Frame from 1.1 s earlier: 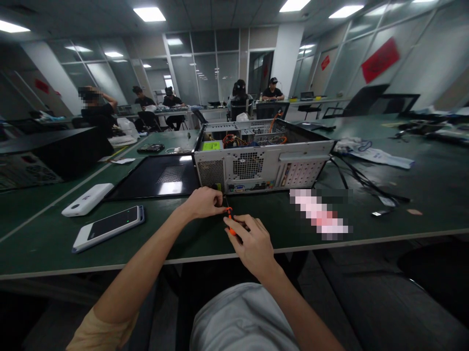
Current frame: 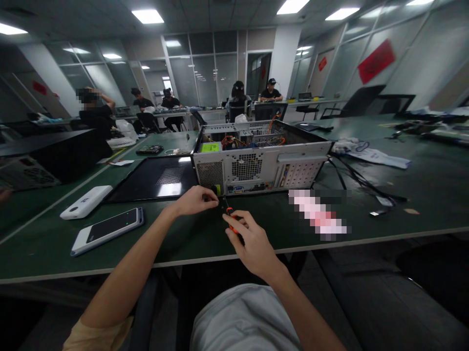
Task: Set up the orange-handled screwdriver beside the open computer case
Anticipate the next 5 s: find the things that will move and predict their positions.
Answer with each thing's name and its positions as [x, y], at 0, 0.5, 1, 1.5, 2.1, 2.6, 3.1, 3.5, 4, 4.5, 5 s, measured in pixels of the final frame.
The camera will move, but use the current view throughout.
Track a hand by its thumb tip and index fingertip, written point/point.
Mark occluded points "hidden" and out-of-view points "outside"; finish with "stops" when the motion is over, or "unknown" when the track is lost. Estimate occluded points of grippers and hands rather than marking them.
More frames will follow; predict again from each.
left hand: [218, 204]/[219, 204] [212, 210]/[213, 210] [218, 211]/[217, 207] [222, 226]/[233, 212] [221, 216]/[230, 209] [221, 213]/[226, 207] [222, 218]/[232, 209] [221, 213]/[228, 209] [220, 211]/[228, 209] [221, 220]/[232, 208] [222, 216]/[229, 207]
right hand: [229, 231]/[223, 216] [232, 235]/[220, 227] [223, 240]/[226, 230] [227, 240]/[218, 229] [226, 240]/[218, 234] [226, 235]/[225, 226] [226, 241]/[214, 231] [226, 237]/[220, 232] [224, 240]/[222, 229] [229, 237]/[216, 230] [227, 235]/[226, 226]

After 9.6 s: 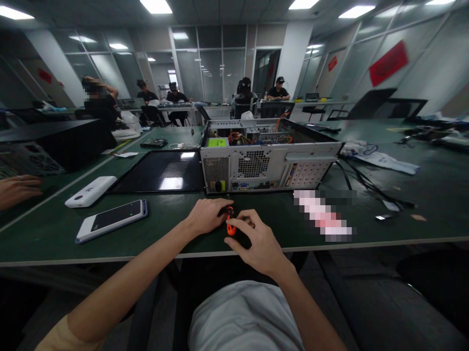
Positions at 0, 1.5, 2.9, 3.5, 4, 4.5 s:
left hand: [226, 212]/[232, 202] [229, 211]/[237, 204] [230, 213]/[239, 204] [225, 214]/[235, 206] [223, 213]/[236, 202] [211, 206]/[214, 199]
right hand: [229, 236]/[227, 224] [230, 227]/[240, 234] [233, 226]/[241, 221] [227, 221]/[237, 225] [229, 226]/[240, 228] [234, 219]/[237, 229]

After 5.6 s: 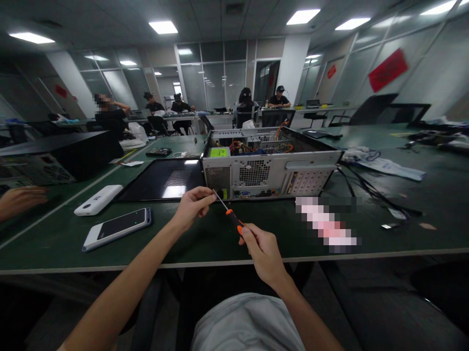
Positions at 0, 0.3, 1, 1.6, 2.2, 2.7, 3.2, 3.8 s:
orange and black screwdriver: [234, 218] [233, 217] [229, 221] [229, 220] [231, 218] [230, 221] [221, 222] [207, 205]
left hand: [218, 197]/[213, 195] [212, 195]/[210, 188] [207, 191]/[203, 187] [207, 193]/[203, 187] [204, 186]/[201, 184] [208, 190]/[203, 188] [212, 187]/[211, 188] [212, 170]/[214, 170]
right hand: [244, 227]/[237, 238] [243, 228]/[235, 230] [237, 232]/[231, 230] [237, 232]/[234, 228] [239, 231]/[235, 227] [235, 235]/[236, 226] [219, 244]/[218, 226] [196, 225]/[197, 203]

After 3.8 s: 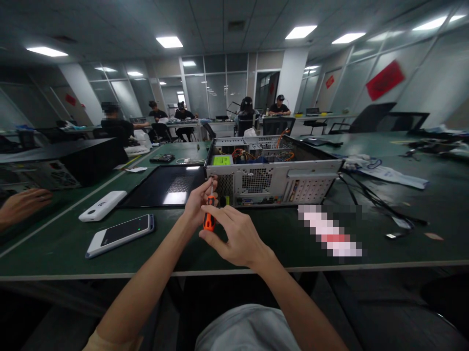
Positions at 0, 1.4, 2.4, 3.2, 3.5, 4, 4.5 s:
orange and black screwdriver: [210, 213] hidden [202, 198] stops
left hand: [215, 178]/[216, 177] [204, 183]/[202, 179] [209, 177]/[201, 168] [210, 177]/[201, 166] [212, 179]/[204, 176] [220, 187]/[207, 192] [211, 185]/[205, 190]
right hand: [199, 233]/[201, 211] [194, 210]/[189, 202] [198, 219]/[190, 204] [198, 216]/[192, 203] [197, 217]/[194, 203] [197, 220]/[199, 209] [197, 219]/[198, 209]

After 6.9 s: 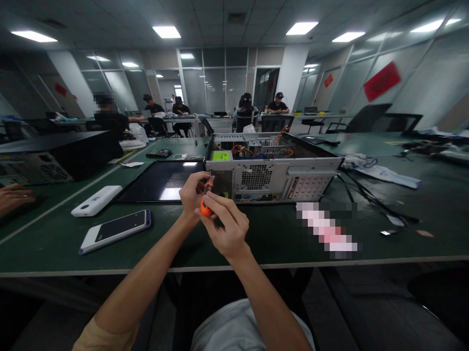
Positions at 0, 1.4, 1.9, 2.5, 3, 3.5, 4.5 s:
orange and black screwdriver: [207, 195] [203, 192] [196, 194] [203, 195] stops
right hand: [201, 211]/[200, 198] [197, 207]/[191, 199] [191, 218]/[175, 212] [199, 217]/[192, 208] [199, 217]/[195, 204] [196, 219]/[193, 207] [194, 219]/[191, 209]

